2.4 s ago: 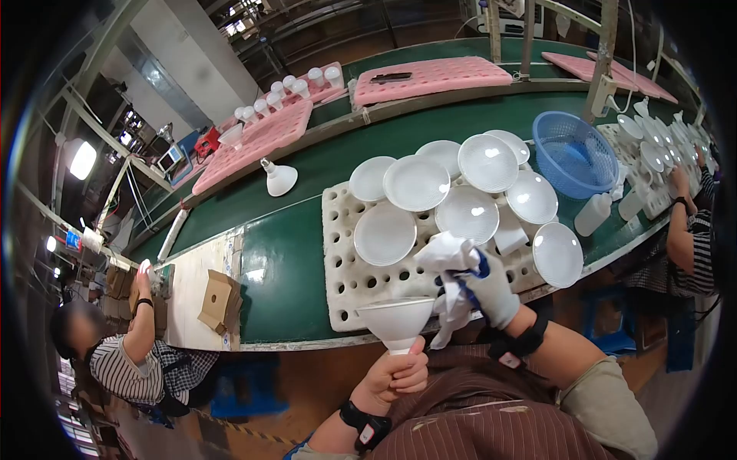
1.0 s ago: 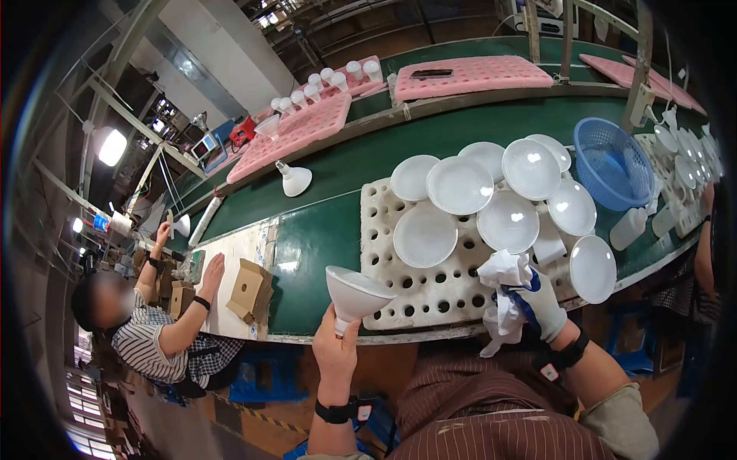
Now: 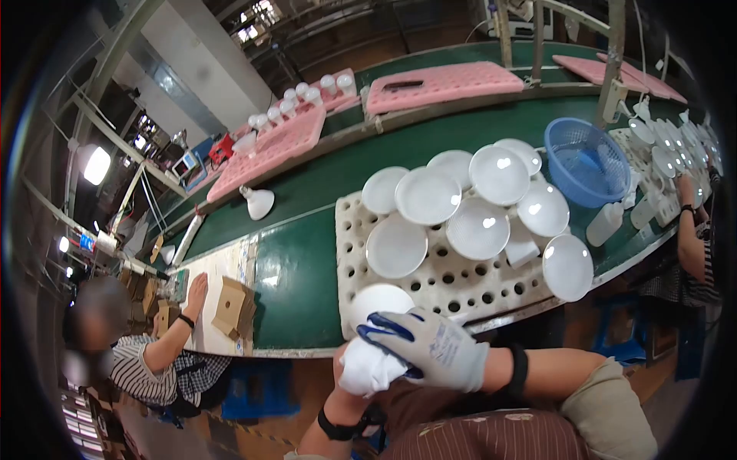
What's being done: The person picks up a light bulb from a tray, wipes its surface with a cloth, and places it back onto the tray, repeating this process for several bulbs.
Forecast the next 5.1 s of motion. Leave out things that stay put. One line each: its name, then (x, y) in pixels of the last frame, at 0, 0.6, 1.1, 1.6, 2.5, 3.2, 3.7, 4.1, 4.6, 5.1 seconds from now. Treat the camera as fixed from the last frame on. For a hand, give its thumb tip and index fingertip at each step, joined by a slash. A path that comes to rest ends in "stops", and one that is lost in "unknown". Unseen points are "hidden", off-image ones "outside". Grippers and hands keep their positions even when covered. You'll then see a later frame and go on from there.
white reflector light bulb: (380, 306) (309, 190) (365, 153) (263, 217) stops
white reflector light bulb: (427, 195) (427, 195) (427, 195) (427, 195) (426, 190) (432, 325) (422, 303) (425, 301) (426, 302) (425, 308)
white wiping cloth: (370, 366) (447, 316) (448, 315) (446, 314) (444, 312) (470, 329) (460, 309) (465, 301) (463, 305) (460, 315)
left hand: (394, 349)/(391, 339) (303, 197)/(298, 192) (356, 162)/(350, 153) (382, 192)/(390, 189) (440, 221)/(418, 154) (436, 362)/(412, 292) (409, 322)/(406, 271) (407, 321)/(407, 275) (413, 322)/(409, 278) (411, 335)/(408, 284)
right hand: (399, 370)/(370, 327) (457, 323)/(447, 293) (458, 324)/(449, 291) (456, 323)/(448, 291) (455, 319)/(447, 290) (467, 346)/(460, 326) (454, 321)/(450, 301) (454, 314)/(455, 302) (454, 314)/(453, 305) (456, 324)/(448, 306)

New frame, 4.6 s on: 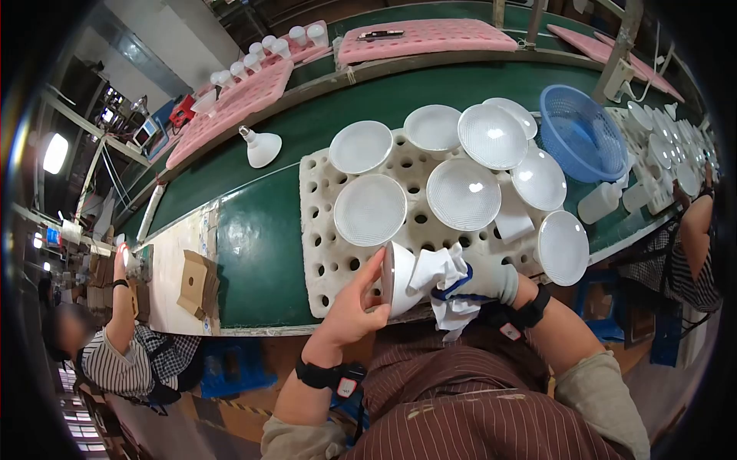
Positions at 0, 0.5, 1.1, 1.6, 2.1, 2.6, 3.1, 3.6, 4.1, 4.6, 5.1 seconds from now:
white reflector light bulb: (403, 278) (402, 283) (410, 281) (403, 290) (401, 302) (399, 314) (404, 317) (416, 264) (421, 269) stops
white wiping cloth: (444, 281) (441, 291) (460, 289) (453, 338) (399, 369) (453, 310) (455, 294) (447, 315) (470, 284) (466, 291) (466, 291)
left hand: (389, 303)/(383, 250) (387, 316)/(382, 257) (382, 326)/(391, 265) (431, 327)/(423, 287) (424, 348)/(431, 325) (383, 318)/(375, 320) (389, 316)/(386, 315) (431, 304)/(405, 286) (374, 301)/(367, 279) (386, 289)/(396, 263) (397, 276)/(406, 253)
right hand: (435, 292)/(434, 279) (437, 302)/(428, 280) (446, 294)/(436, 283) (442, 327)/(428, 310) (414, 370)/(379, 328) (437, 286)/(433, 280) (453, 299)/(454, 269) (441, 308)/(430, 290) (450, 295)/(435, 280) (447, 286)/(437, 281) (449, 280)/(436, 287)

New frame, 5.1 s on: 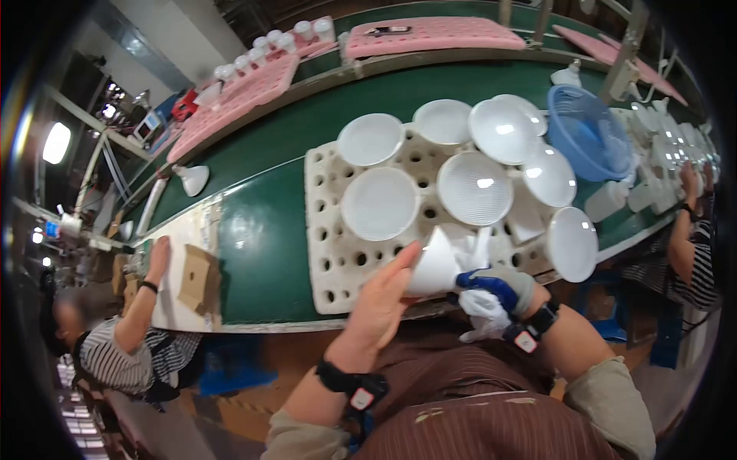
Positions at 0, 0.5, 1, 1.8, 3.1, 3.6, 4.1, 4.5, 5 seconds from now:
left hand: (408, 271)/(416, 249) (409, 281)/(415, 247) (401, 275)/(413, 249) (401, 286)/(414, 255) (408, 282)/(419, 243) (420, 261)/(426, 233) (402, 293)/(409, 254) (415, 267)/(422, 239) (405, 292)/(413, 249)
right hand: (460, 276)/(446, 284) (459, 278)/(448, 284) (459, 281)/(450, 285) (459, 277)/(455, 286) (457, 281)/(448, 286) (455, 290)/(442, 278) (457, 277)/(451, 284) (457, 282)/(455, 292) (458, 284)/(456, 292)

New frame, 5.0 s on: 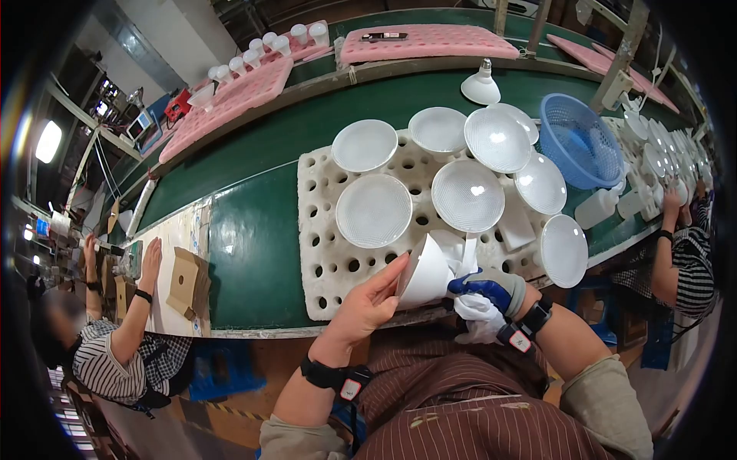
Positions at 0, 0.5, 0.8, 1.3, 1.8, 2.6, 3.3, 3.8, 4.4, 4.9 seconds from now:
white reflector light bulb: (424, 275) (427, 269) (427, 273) (433, 261) (373, 281) (375, 290) (415, 313) (426, 319) (402, 307) (400, 301)
white wiping cloth: (471, 293) (474, 293) (473, 293) (477, 300) (449, 319) (495, 283) (458, 271) (433, 238) (464, 258) (434, 240)
left hand: (398, 298)/(406, 255) (399, 293)/(408, 253) (400, 288)/(410, 255) (401, 302)/(402, 264) (403, 310)/(400, 293) (388, 328)/(388, 311) (393, 330)/(387, 316) (410, 327)/(407, 310) (381, 309)/(371, 306) (412, 319)/(410, 298)
right hand: (451, 290)/(449, 298) (455, 279)/(447, 288) (453, 284)/(446, 289) (462, 275)/(449, 284) (447, 345)/(437, 331) (475, 320)/(475, 293) (461, 268)/(456, 256) (429, 269)/(429, 259) (457, 272)/(452, 254) (427, 261)/(425, 248)

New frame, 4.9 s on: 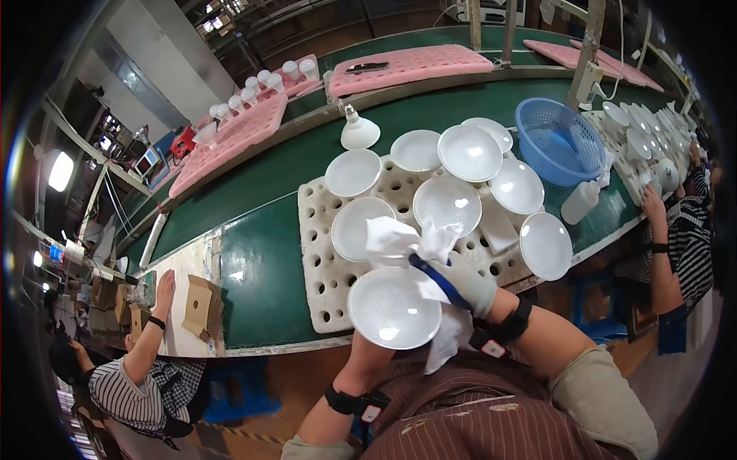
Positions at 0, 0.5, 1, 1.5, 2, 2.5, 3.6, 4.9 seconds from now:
white reflector light bulb: (394, 308) (406, 272) (399, 302) (398, 315) (397, 321) (351, 304) (397, 304) (406, 302)
white wiping cloth: (421, 251) (459, 288) (447, 290) (455, 285) (446, 289) (384, 172) (390, 188) (390, 188)
white sponge block: (499, 229) (499, 229) (499, 229) (499, 229) (499, 229) hidden hidden (435, 281)
left hand: (406, 324)/(403, 305) (427, 337)/(423, 315) (401, 326)/(382, 274) (386, 328)/(361, 274) (392, 334)/(373, 275) (353, 323)/(306, 279) (406, 337)/(367, 280) (417, 338)/(387, 270)
right hand: (415, 270)/(415, 259) (429, 318)/(425, 273) (433, 320)/(418, 292) (437, 316)/(428, 285) (432, 320)/(435, 296) (401, 191)/(395, 161) (455, 253)/(476, 222) (447, 330)/(433, 297)

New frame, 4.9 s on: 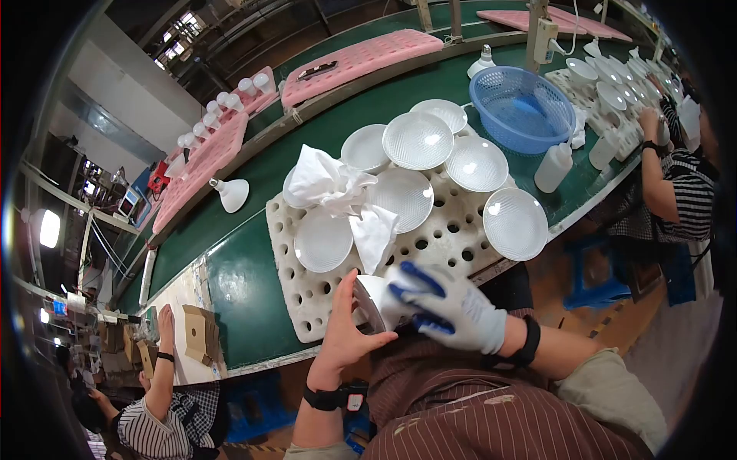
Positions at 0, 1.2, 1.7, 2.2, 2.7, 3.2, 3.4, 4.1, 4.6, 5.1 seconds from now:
white reflector light bulb: (378, 301) (383, 299) (377, 300) (382, 296) (390, 293) (392, 289) (390, 291) (398, 288) (394, 282) (391, 275)
white sponge block: (395, 279) (406, 269) (394, 290) (392, 300) (406, 284) (416, 268) (410, 287) (431, 268) (431, 264) (416, 276)
left hand: (394, 336)/(354, 273) (394, 332)/(354, 270) (394, 329)/(354, 268) (399, 328)/(365, 264) (407, 328)/(373, 259) (405, 319)/(368, 254) (408, 322)/(372, 256) (406, 322)/(372, 253) (404, 320)/(372, 250) (394, 318)/(375, 242)
right hand: (420, 326)/(397, 295) (413, 298)/(411, 246) (409, 314)/(391, 278) (408, 322)/(392, 283) (422, 311)/(406, 274) (426, 301)/(413, 268) (424, 318)/(409, 282) (434, 292)/(424, 262) (435, 294)/(425, 256) (427, 307)/(414, 270)

